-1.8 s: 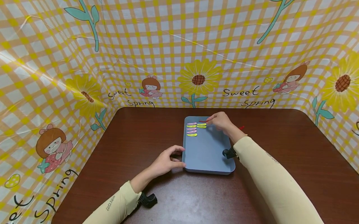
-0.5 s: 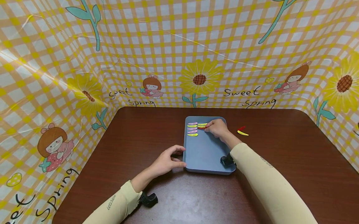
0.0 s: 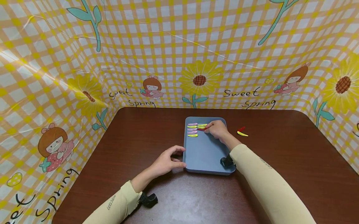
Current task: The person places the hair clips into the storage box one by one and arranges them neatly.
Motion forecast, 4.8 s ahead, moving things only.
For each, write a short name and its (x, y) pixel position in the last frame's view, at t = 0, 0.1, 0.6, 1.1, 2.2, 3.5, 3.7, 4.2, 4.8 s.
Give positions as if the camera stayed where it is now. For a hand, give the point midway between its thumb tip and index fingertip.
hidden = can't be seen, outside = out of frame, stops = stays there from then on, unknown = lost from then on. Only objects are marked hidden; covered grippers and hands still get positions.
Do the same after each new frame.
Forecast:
right hand: (214, 129) (214, 129) (214, 129) (214, 130) (216, 124) (239, 119) (242, 119) (246, 121) (251, 127)

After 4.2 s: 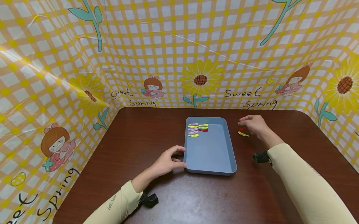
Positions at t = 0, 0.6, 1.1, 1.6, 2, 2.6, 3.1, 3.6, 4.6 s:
right hand: (247, 122) (252, 127) (254, 130) (251, 127) (249, 126) (250, 129) (251, 130) (247, 129) (252, 126)

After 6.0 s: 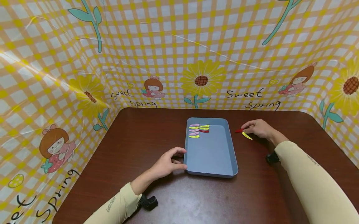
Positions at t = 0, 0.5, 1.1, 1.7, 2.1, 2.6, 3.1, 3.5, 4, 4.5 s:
red hair clip: (240, 131) (239, 131) (239, 131) (239, 126) (237, 121) (233, 119) (224, 119) (219, 120) (212, 123) (206, 126)
right hand: (250, 130) (250, 131) (251, 131) (250, 126) (249, 122) (246, 119) (237, 120) (232, 121) (225, 124) (219, 127)

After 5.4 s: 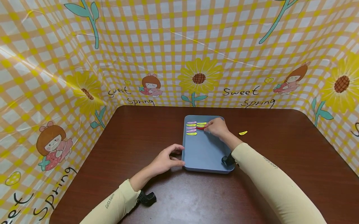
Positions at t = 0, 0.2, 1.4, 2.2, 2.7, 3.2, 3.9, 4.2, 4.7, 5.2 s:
right hand: (214, 129) (214, 129) (214, 131) (217, 124) (226, 120) (239, 122) (248, 129) (252, 133) (254, 136) (252, 132)

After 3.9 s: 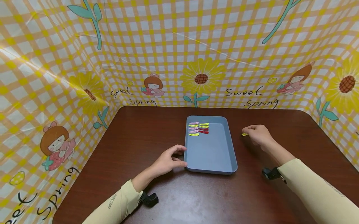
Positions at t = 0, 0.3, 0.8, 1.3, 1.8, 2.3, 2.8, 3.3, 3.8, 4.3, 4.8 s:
yellow hair clip: (245, 134) (245, 134) (245, 134) (245, 133) (246, 134) (245, 134) (245, 134) (245, 134) (243, 129) (235, 124) (226, 122)
right hand: (251, 130) (254, 134) (256, 136) (255, 133) (255, 135) (255, 136) (256, 136) (256, 136) (255, 130) (247, 125) (238, 122)

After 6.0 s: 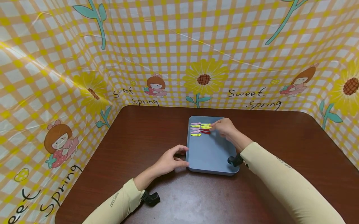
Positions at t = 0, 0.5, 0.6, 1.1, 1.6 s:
yellow hair clip: (206, 128) (206, 132) stops

